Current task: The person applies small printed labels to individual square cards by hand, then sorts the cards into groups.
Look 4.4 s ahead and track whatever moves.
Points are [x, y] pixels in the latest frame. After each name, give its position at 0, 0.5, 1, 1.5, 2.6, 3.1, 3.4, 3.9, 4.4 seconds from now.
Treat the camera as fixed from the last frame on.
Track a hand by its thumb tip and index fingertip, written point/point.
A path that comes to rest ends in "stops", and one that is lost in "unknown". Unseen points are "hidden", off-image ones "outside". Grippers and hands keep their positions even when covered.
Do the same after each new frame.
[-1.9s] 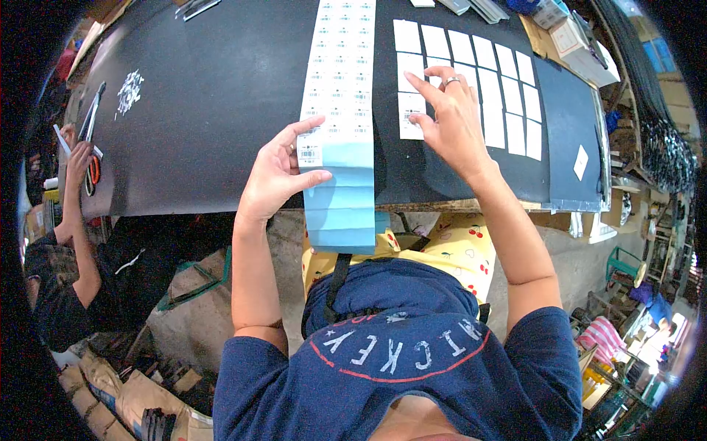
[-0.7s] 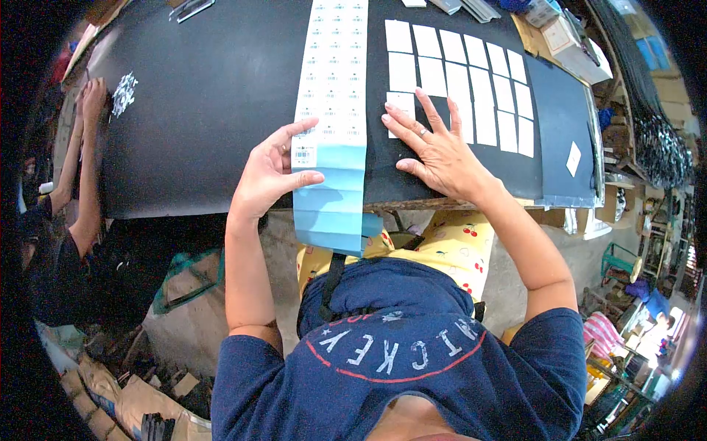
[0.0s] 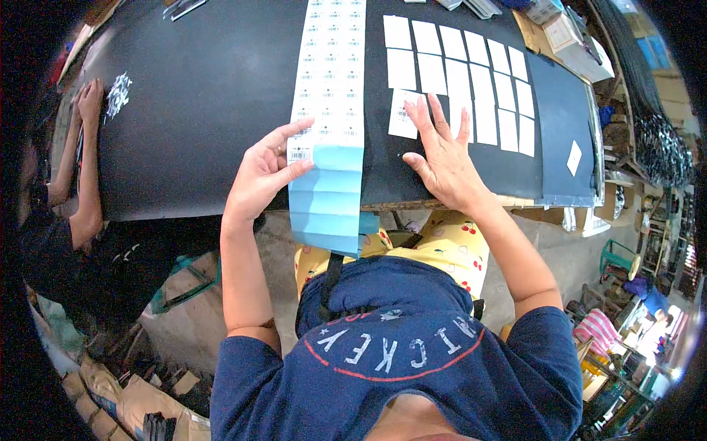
small barcode label: [299, 152] [301, 154] [303, 156] [304, 155] [310, 128] [302, 129] [302, 129] [309, 125] [308, 126]
left hand: [313, 162]/[312, 122] [314, 164]/[309, 123] [317, 172]/[314, 132] [315, 171]/[311, 129] [311, 137]/[314, 120] stops
right hand: [403, 153]/[412, 105] [409, 160]/[414, 113] [397, 150]/[401, 103] [404, 131]/[399, 96] [318, 142]/[316, 124] [313, 138]/[307, 127] [311, 141]/[307, 130] [313, 148]/[309, 132] [326, 149]/[317, 129]

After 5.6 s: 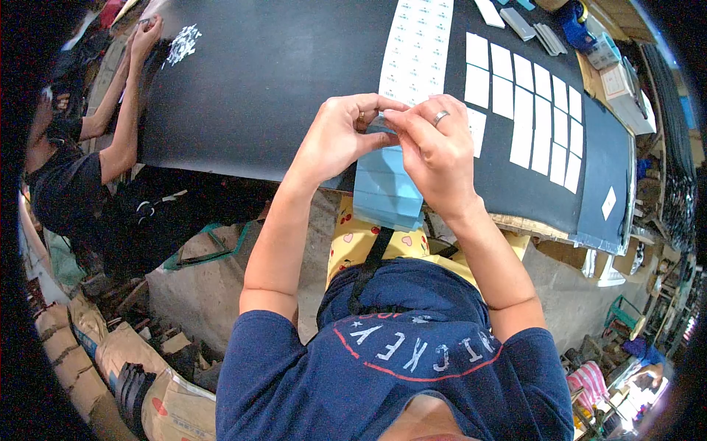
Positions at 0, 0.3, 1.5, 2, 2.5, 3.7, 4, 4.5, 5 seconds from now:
white card: [521, 147] [521, 147] [521, 147] [522, 147] [496, 142] [472, 132] stops
small barcode label: [384, 115] [381, 125] [524, 149] [522, 147] [496, 145] [470, 128] stops
left hand: [392, 139]/[402, 110] [389, 141]/[402, 106] [373, 164]/[376, 120] [377, 163]/[377, 118] [376, 160]/[377, 119] [377, 162]/[377, 119] [376, 163]/[376, 119] [375, 157]/[375, 120] [375, 156]/[377, 120]
right hand: [402, 134]/[395, 118] [402, 145]/[391, 126] [528, 145]/[526, 140] [524, 145]/[523, 139] [500, 142]/[500, 136] [474, 131]/[476, 125] [477, 130]/[483, 104] [479, 166]/[463, 124] [477, 188]/[457, 134]

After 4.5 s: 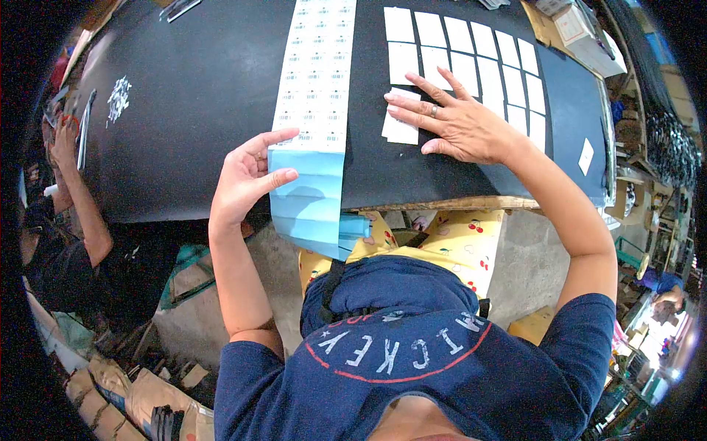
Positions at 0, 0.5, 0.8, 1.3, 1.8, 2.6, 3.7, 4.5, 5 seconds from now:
long label sheet with blue backing: [310, 130] [311, 130] [311, 129] [310, 131] [311, 132] [324, 126] [333, 90] [338, 80] [329, 72]
white card: [402, 116] [403, 115] [402, 116] [399, 118] [399, 117] [387, 125] stops
small barcode label: hidden hidden hidden [332, 137] [333, 135] [360, 134] [369, 88] [382, 75] [375, 65]
small barcode label: hidden hidden hidden [307, 136] [309, 136] [327, 139] [332, 92] [340, 74] [335, 65]
left hand: [299, 174]/[294, 133] [298, 173]/[295, 132] [298, 171]/[295, 132] [297, 162]/[297, 128] [297, 156]/[296, 119] [331, 156]/[329, 102] [340, 105]/[340, 85] [333, 85]/[333, 70] [318, 72]/[321, 60]
right hand: [420, 151]/[392, 110] [421, 177]/[388, 123] [416, 161]/[387, 121] [415, 160]/[394, 106] [418, 171]/[401, 116] [353, 153]/[349, 110] [361, 100]/[366, 88] [355, 89]/[356, 77] [347, 75]/[347, 68]

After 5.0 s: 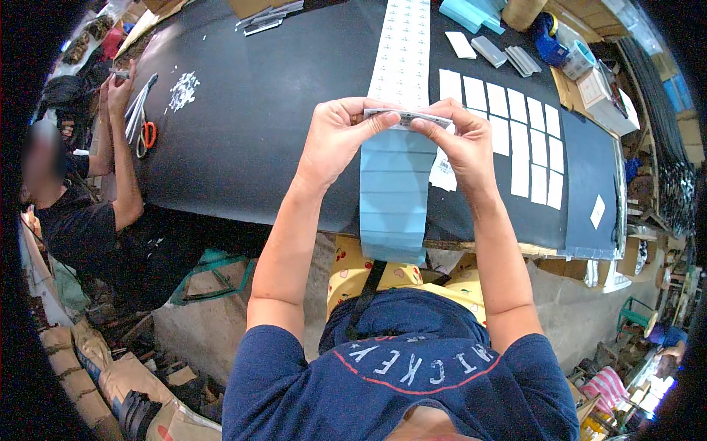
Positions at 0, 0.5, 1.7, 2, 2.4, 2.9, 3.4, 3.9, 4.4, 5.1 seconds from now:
left hand: [395, 120]/[397, 110] [397, 118]/[396, 112] [397, 117]/[396, 109] [393, 113]/[392, 108] [394, 110]/[391, 108] [386, 109]/[391, 106] [395, 121]/[397, 112] [402, 119]/[402, 110] [404, 119]/[403, 112] [421, 125]/[421, 107]
right hand: [416, 126]/[417, 121] [414, 123]/[414, 117] [413, 123]/[413, 117] [415, 122]/[415, 116] [417, 121]/[416, 114] [419, 121]/[419, 115] [417, 121]/[419, 115] [416, 122]/[416, 115] [417, 126]/[416, 119] [442, 127]/[440, 119]

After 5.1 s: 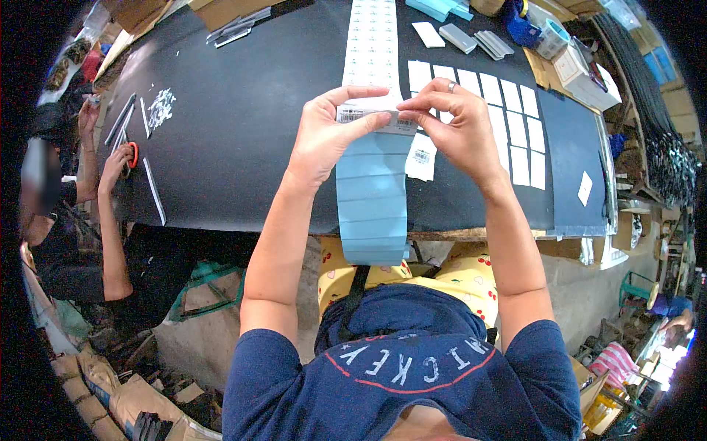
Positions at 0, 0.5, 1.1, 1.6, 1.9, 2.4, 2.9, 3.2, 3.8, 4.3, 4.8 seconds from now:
long label sheet with blue backing: [373, 119] [381, 120] [380, 118] [379, 120] [379, 120] [369, 121] [363, 120] [364, 120] [360, 126] [358, 137] [355, 136]
white card: [504, 159] [504, 159] [504, 159] [504, 159] [504, 159] [504, 159] [504, 159] [504, 159] [478, 179] [459, 181] [459, 183]
small barcode label: [407, 121] [411, 119] [408, 117] [408, 118] [409, 123] [461, 143] [504, 164] [503, 162] [481, 178] [461, 180] [461, 183]
small barcode label: [379, 115] [385, 115] [383, 114] [384, 113] [383, 114] [368, 119] [353, 129] [355, 131] [353, 137] [352, 144] [349, 142]
left hand: [387, 117]/[386, 99] [394, 120]/[395, 108] [393, 117]/[392, 105] [390, 130]/[388, 99] [390, 135]/[387, 100] [375, 141]/[372, 105] [359, 140]/[352, 103] [362, 144]/[353, 105] [358, 149]/[347, 110] [355, 158]/[344, 115] [350, 152]/[342, 115]
right hand: [409, 117]/[406, 109] [418, 122]/[415, 114] [421, 127]/[415, 116] [420, 133]/[415, 117] [420, 139]/[414, 122] [474, 144]/[471, 136] [505, 161]/[502, 156] [503, 159]/[501, 155] [482, 176]/[480, 171] [464, 181]/[466, 173] [464, 210]/[462, 163]

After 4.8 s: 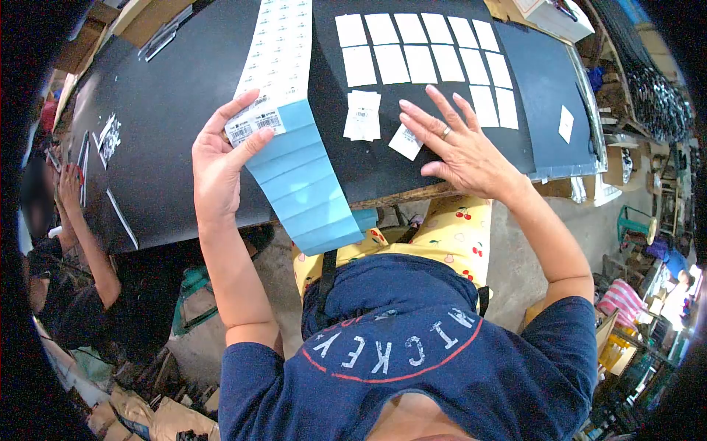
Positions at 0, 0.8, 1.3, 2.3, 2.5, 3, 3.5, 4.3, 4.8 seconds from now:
long label sheet with blue backing: [273, 112] [289, 109] [283, 101] [286, 97] [287, 94] [290, 91] [296, 92] [295, 97] [290, 91]
small barcode label: [267, 121] [287, 111] [278, 100] [292, 92] [293, 89] [291, 98] [304, 106] [493, 111] [487, 107]
left hand: [269, 132]/[256, 95] [286, 123]/[278, 96] [294, 107]/[292, 88] [287, 93]/[297, 81] [285, 85]/[298, 78] [279, 80]/[292, 73] [300, 125]/[294, 73] [292, 146]/[281, 87] [288, 140]/[272, 87]
right hand: [422, 166]/[407, 114] [415, 195]/[398, 130] [310, 105]/[296, 76] [323, 103]/[298, 85] [326, 101]/[299, 84] [330, 109]/[303, 93] [343, 123]/[313, 104] [497, 106]/[495, 101] [490, 105]/[488, 101]

